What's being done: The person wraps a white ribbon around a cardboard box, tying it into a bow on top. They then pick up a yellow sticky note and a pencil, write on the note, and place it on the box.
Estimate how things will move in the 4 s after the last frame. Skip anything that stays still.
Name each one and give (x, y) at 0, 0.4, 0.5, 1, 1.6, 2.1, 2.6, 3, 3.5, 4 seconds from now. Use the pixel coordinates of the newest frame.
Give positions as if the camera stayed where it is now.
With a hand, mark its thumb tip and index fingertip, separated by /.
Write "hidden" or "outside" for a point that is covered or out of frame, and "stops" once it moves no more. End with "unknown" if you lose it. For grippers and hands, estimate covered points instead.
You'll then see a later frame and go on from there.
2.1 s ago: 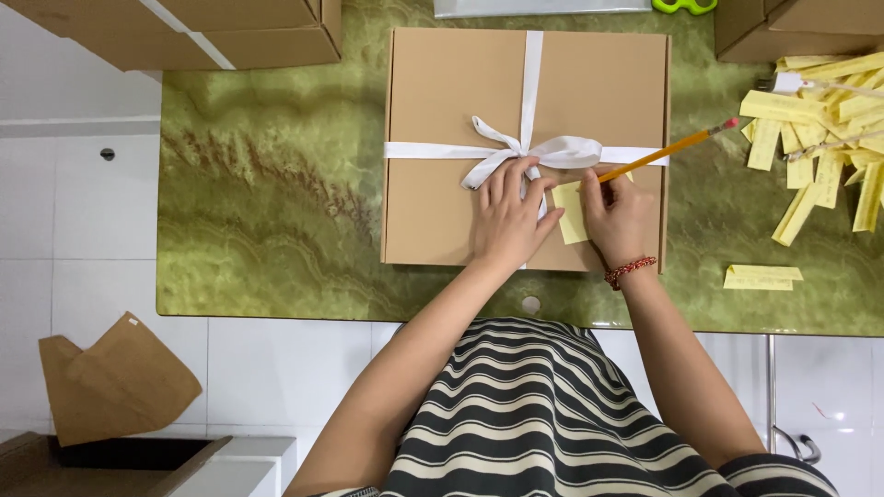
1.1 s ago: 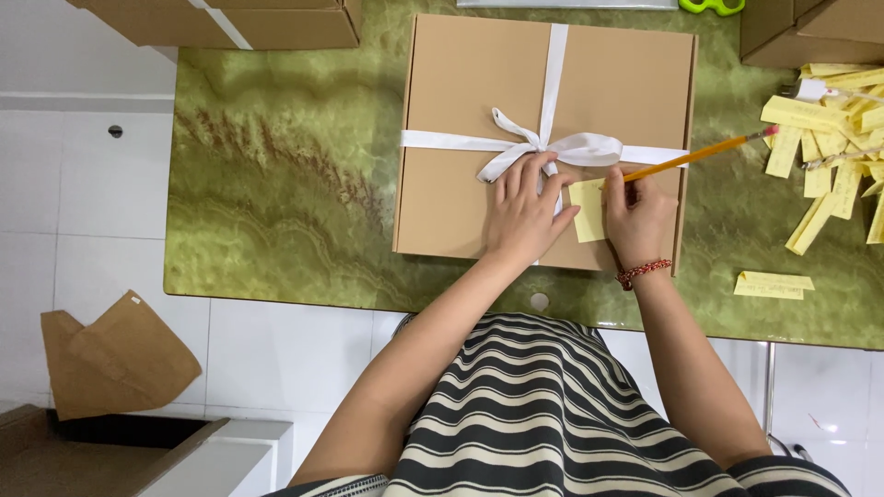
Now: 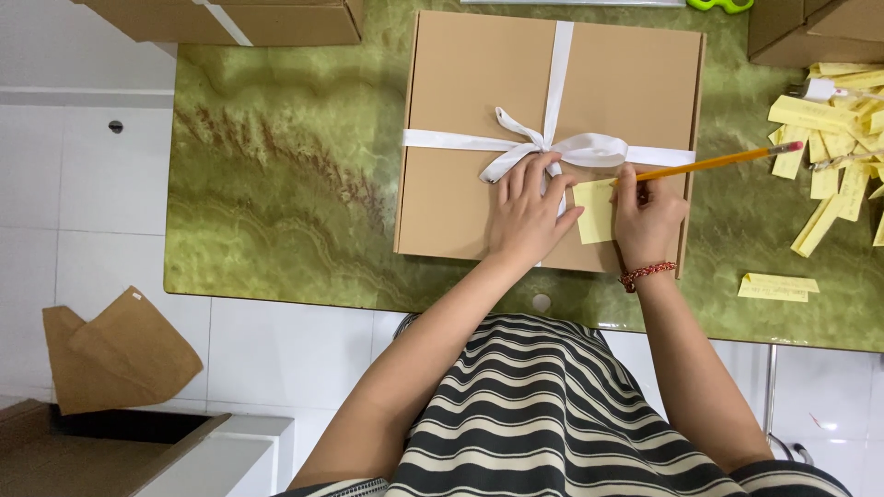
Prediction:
orange pencil: (709, 164) (713, 162) (713, 164) (717, 160) (717, 163) (723, 164) (717, 160) (727, 167) (732, 166) (752, 170)
right hand: (626, 166)/(620, 185) (630, 165)/(623, 185) (629, 165)/(624, 184) (632, 163)/(628, 182) (635, 163)/(628, 182) (638, 167)/(635, 179) (637, 169)/(635, 182) (644, 168)/(642, 181) (649, 165)/(643, 180) (661, 165)/(654, 174)

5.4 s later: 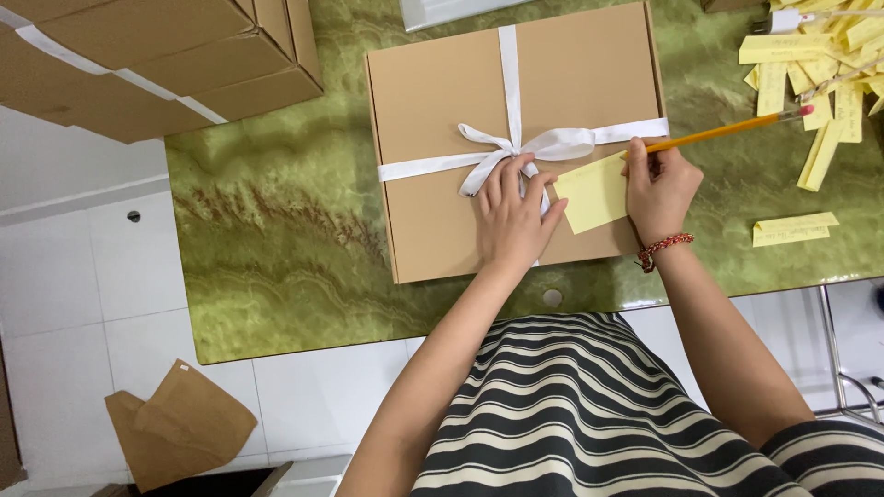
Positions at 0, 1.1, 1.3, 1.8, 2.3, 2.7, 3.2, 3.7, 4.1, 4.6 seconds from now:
orange pencil: (718, 131) (661, 146) (651, 145) (653, 147) (664, 144) (696, 135) (665, 146) (662, 145) (661, 140) (658, 139)
right hand: (637, 138)/(632, 149) (587, 167)/(587, 176) (579, 170)/(578, 181) (580, 169)/(579, 182) (585, 167)/(590, 188) (608, 153)/(601, 162) (591, 165)/(588, 175) stops

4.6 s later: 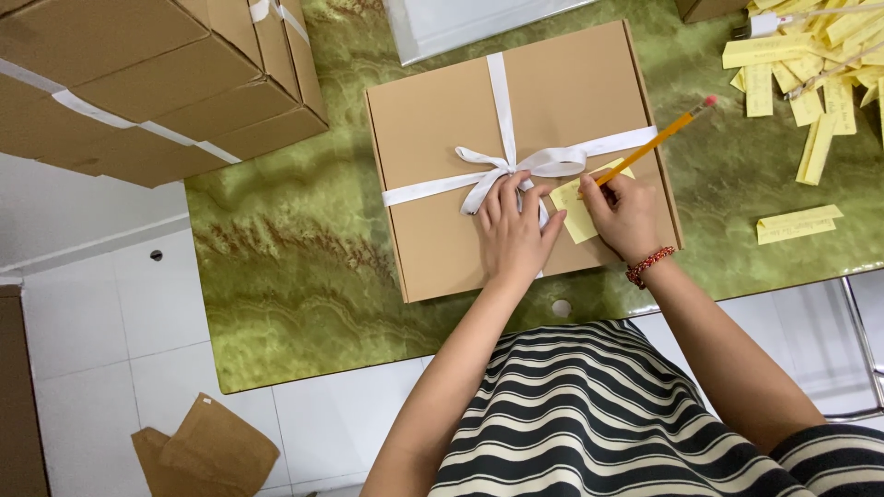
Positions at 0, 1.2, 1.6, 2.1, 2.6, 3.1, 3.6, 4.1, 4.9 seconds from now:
orange pencil: (648, 146) (656, 146) (658, 155) (674, 146) (672, 143) (674, 143) (678, 139) (688, 139) (698, 139)
right hand: (582, 177)/(584, 191) (593, 174)/(594, 187) (594, 175)/(593, 188) (603, 170)/(601, 181) (604, 172)/(603, 183) (609, 169)/(608, 180) (614, 167)/(613, 177) (619, 165)/(616, 177) (627, 162)/(626, 173)

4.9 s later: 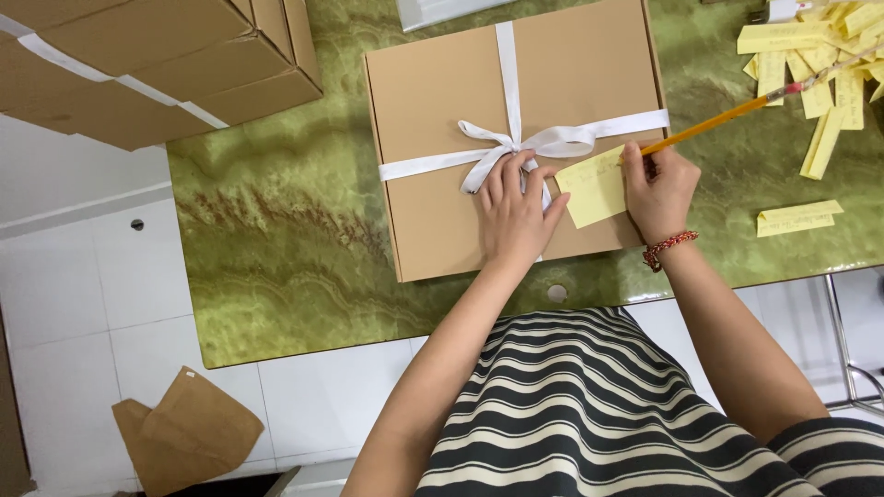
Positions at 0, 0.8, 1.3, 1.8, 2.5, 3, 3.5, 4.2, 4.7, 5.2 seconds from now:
orange pencil: (713, 123) (771, 107) (765, 150) (779, 149) stops
yellow sticky note: (594, 188) (594, 188) (594, 188) (594, 188) (604, 185) (615, 59) (553, 100) stops
left hand: (564, 198)/(548, 174) (565, 198)/(549, 174) (563, 196)/(552, 178) (562, 201)/(548, 178) (561, 198)/(545, 174) (549, 186)/(541, 170) (534, 185)/(535, 177) (529, 128)/(515, 98) (520, 130)/(509, 92) (395, 184)/(374, 186)
right hand: (633, 146)/(631, 157) (666, 131)/(656, 153) (729, 193)/(745, 214) (712, 155)/(716, 150) (636, 173)/(644, 164) (655, 49)/(665, 51) (581, 86)/(589, 79) (575, 82)/(580, 72) (608, 71)/(610, 60) (656, 183)/(647, 186)

